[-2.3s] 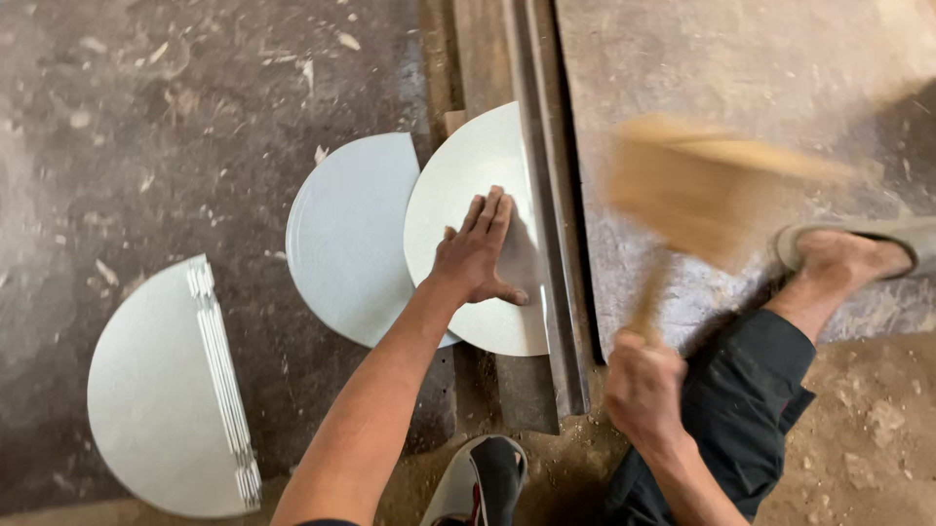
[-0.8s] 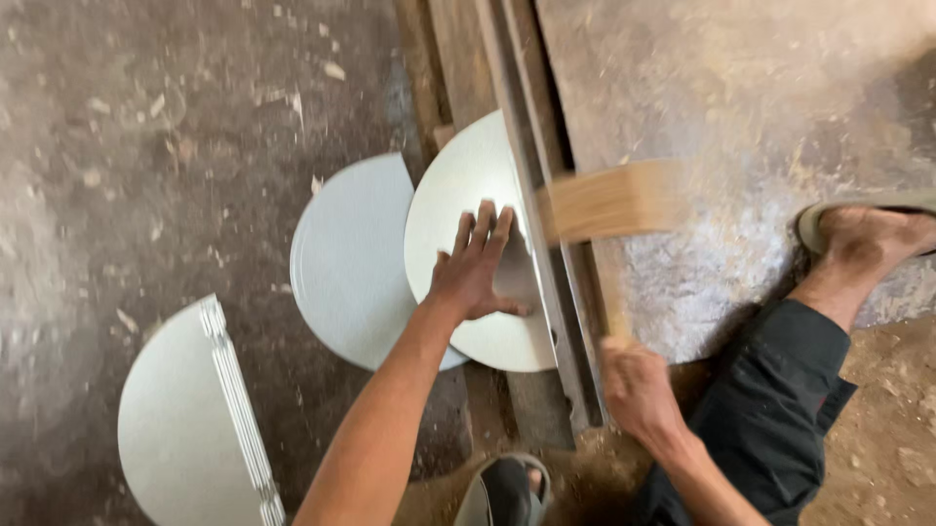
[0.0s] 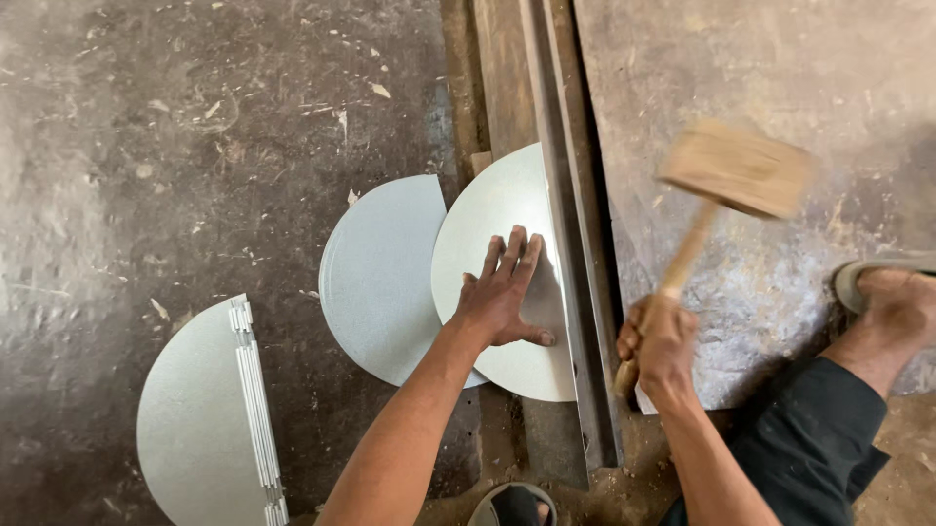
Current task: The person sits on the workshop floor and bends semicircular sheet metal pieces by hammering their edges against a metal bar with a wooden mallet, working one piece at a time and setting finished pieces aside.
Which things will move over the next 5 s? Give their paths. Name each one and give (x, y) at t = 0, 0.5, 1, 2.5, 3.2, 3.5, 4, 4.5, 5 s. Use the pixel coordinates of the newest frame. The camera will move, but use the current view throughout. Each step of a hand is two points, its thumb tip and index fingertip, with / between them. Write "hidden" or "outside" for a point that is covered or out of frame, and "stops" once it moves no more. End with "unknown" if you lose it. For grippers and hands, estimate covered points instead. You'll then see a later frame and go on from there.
wooden mallet: (717, 197) (690, 174) (693, 227) (672, 372) (635, 395) (680, 410) outside (655, 335) (725, 409)
left hand: (550, 348)/(537, 237) (551, 348)/(541, 236) (553, 348)/(543, 235) (553, 349)/(542, 239) (529, 330)/(574, 270) (536, 325)/(585, 258) (532, 326)/(583, 257) (535, 320)/(580, 255) (536, 333)/(579, 271)
right hand: (649, 293)/(636, 317) (648, 254)/(635, 284) (661, 316)/(647, 345) (686, 492)/(676, 519) (648, 494)/outside outside outside (681, 479)/(679, 492) outside

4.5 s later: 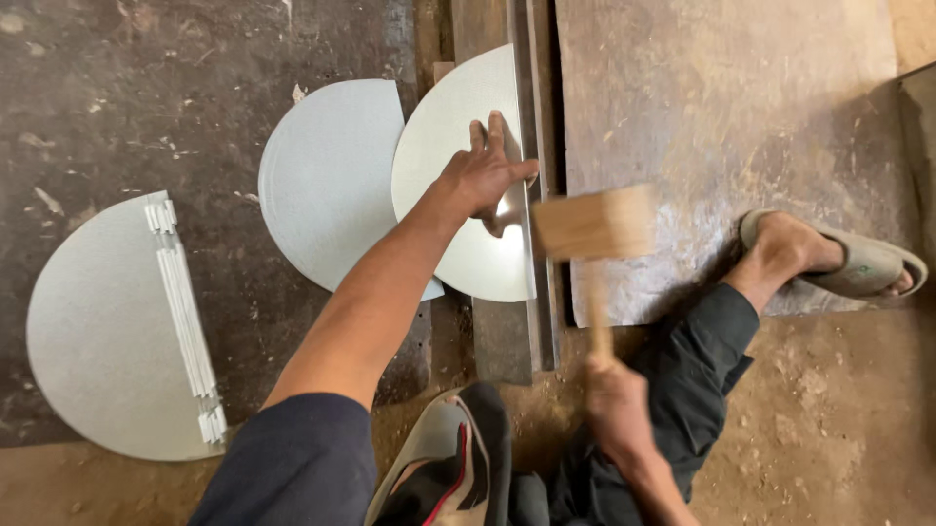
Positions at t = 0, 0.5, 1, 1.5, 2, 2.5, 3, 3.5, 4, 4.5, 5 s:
wooden mallet: (594, 245) (648, 301) (648, 315) (810, 379) (587, 305) (567, 197) outside (598, 67) (805, 80) (624, 59) (646, 82)
left hand: (487, 230)/(534, 170) (488, 243)/(531, 186) (492, 240)/(530, 184) (490, 245)/(524, 188) (483, 240)/(523, 185) (512, 252)/(538, 175) (517, 247)/(538, 177) (515, 248)/(539, 175) (516, 250)/(538, 179) (514, 249)/(538, 176) (517, 252)/(522, 137)
right hand: (605, 364)/(601, 378) (619, 420)/(596, 441) (616, 447)/(607, 457) (625, 452)/(613, 438) (574, 413)/(579, 411) (570, 276)/(567, 315) (618, 139)/(603, 172) (602, 220)/(598, 240) (613, 197)/(595, 218) (585, 176)/(578, 206) (613, 204)/(593, 242)

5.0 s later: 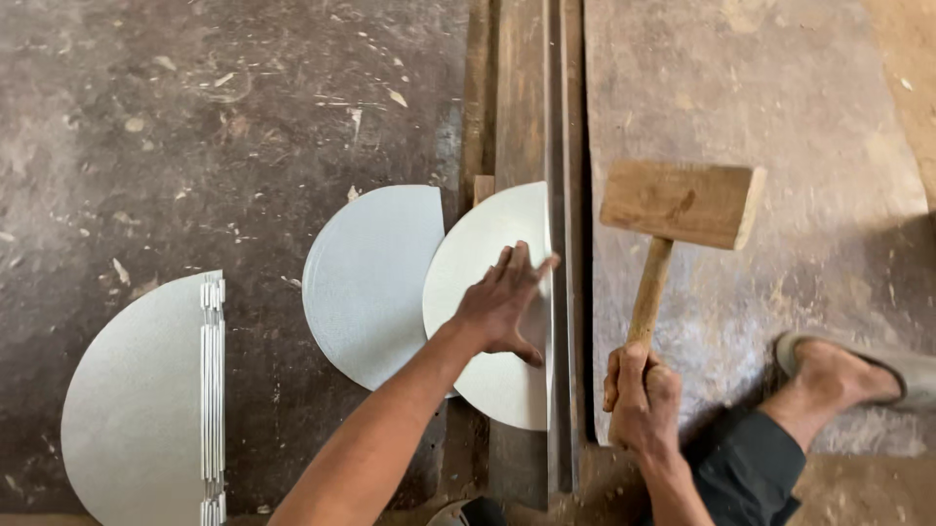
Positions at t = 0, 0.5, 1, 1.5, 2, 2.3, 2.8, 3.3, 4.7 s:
wooden mallet: (671, 229) (744, 325) (614, 386) (778, 416) (679, 306) (640, 276) (655, 250) (652, 233) (690, 426)
semicircular sheet metal piece: (491, 305) (509, 314) (519, 313) (517, 312) (528, 304) (530, 301) (526, 299) (529, 300) (541, 330)
left hand: (538, 372)/(550, 260) (527, 375)/(522, 268) (522, 379)/(520, 269) (521, 375)/(526, 267) (516, 372)/(522, 266) (513, 372)/(518, 266) (518, 373)/(520, 261) (515, 374)/(516, 264) (501, 377)/(510, 267)
right hand: (637, 341)/(616, 375) (644, 450)/(625, 477) outside (645, 504)/(628, 514) (637, 419)/(615, 431) (614, 390)/(600, 413) (618, 347)/(602, 372) (607, 313)/(598, 341) outside

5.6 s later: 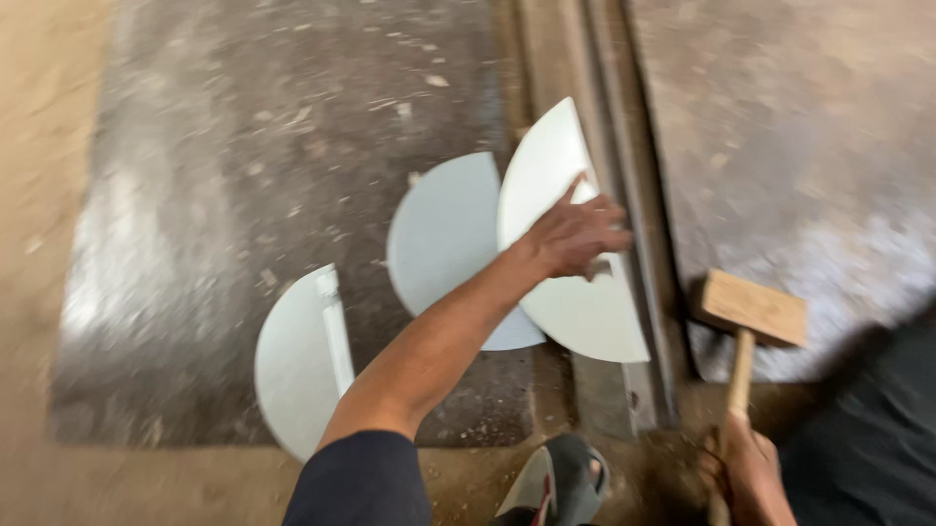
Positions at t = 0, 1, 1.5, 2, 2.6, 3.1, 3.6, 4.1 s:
wooden mallet: (749, 330) (748, 325) (750, 330) (747, 331) (744, 336) (746, 340) (684, 355) (741, 429)
semicircular sheet metal piece: (567, 241) (280, 363) (290, 355) stops
semicircular sheet metal piece: (453, 248) (453, 248) (475, 258) (474, 251) (559, 228) (555, 233) (548, 232) (548, 241)
left hand: (593, 268)/(612, 248) (385, 322)/(347, 307) (534, 288)/(508, 240) (520, 322)/(547, 267) (597, 313)/(615, 257) stops
right hand: (735, 408)/(713, 441) (733, 402)/(715, 424) (732, 408)/(710, 440) (728, 409)/(706, 446) (725, 416)/(705, 455) (711, 447)/(712, 474) (691, 460)/(694, 504) outside

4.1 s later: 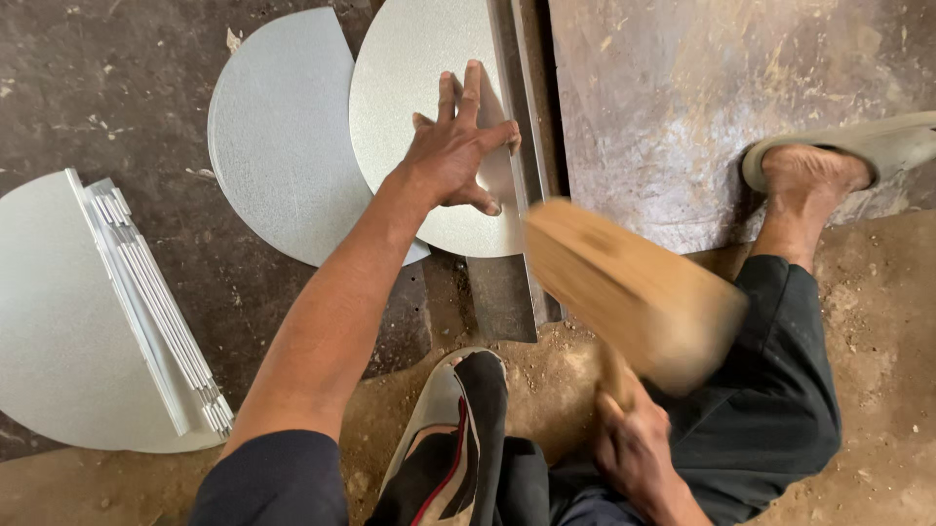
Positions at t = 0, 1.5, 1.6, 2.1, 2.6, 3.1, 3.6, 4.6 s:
wooden mallet: (626, 304) (594, 239) (733, 238) (806, 330) (662, 251) (571, 226) (576, 80) outside
left hand: (491, 214)/(512, 142) (495, 206)/(518, 129) (494, 208)/(517, 132) (494, 205)/(513, 133) (494, 209)/(511, 144) (498, 183)/(516, 100) (505, 198)/(514, 116) (505, 195)/(517, 111)
right hand: (611, 391)/(612, 388) (616, 367)/(613, 391) (646, 384)/(633, 409) (629, 379)/(618, 397) (616, 377)/(603, 399) (577, 316)/(574, 314) (584, 192)/(578, 233) (594, 140)/(591, 173)

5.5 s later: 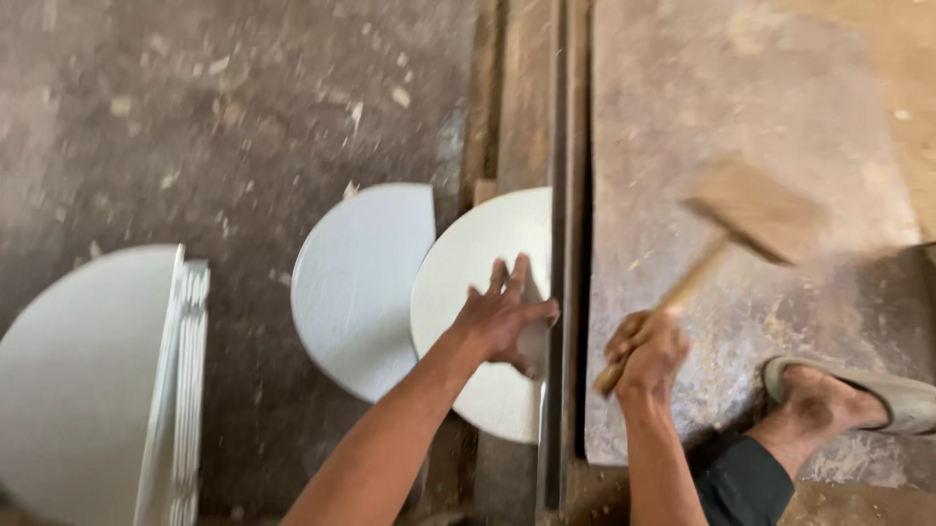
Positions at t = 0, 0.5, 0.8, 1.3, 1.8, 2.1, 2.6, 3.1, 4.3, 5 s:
wooden mallet: (734, 231) (620, 223) (708, 263) (603, 329) (577, 408) (582, 430) (686, 430) (657, 326) (632, 254) (614, 260)
left hand: (525, 380)/(552, 312) (524, 383)/(552, 306) (525, 387)/(526, 273) (510, 385)/(519, 280) (513, 387)/(517, 279) (509, 385)/(524, 282) (509, 387)/(522, 281) (508, 381)/(521, 278) (506, 382)/(514, 276) (517, 377)/(523, 274)
right hand: (638, 313)/(623, 328) (612, 305)/(602, 340) (636, 389)/(614, 407) (595, 469)/(591, 489) outside outside (607, 525)/outside (602, 446)/(585, 463) (596, 330)/(579, 360) (604, 342)/(593, 366)

